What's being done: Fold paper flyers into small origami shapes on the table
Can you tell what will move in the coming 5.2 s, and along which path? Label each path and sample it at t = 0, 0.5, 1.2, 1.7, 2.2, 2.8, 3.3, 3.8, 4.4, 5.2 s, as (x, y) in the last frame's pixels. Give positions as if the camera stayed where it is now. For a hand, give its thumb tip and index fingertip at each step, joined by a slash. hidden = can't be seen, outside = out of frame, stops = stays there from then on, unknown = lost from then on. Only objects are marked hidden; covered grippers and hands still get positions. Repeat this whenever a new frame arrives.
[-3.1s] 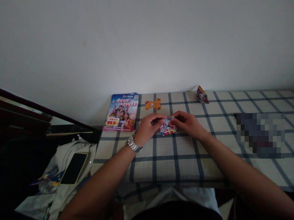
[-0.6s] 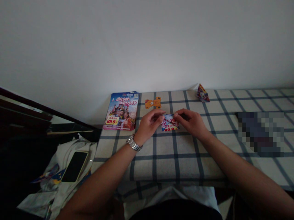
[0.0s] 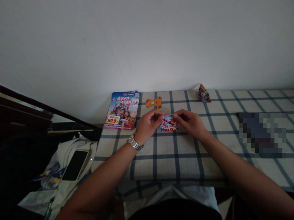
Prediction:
folded colorful paper flyer: (168, 123) (169, 123) (170, 123) (169, 122) (170, 124) (168, 125) (170, 127) (168, 127) (173, 128) (171, 123)
left hand: (165, 117)/(165, 116) (165, 117)/(165, 117) (165, 116)/(165, 114) (164, 115)/(163, 117) (165, 117)/(165, 119) (165, 117)/(164, 120) (168, 121)/(167, 120) (165, 118)/(163, 119) (169, 122)/(168, 120) (165, 117)/(164, 118)

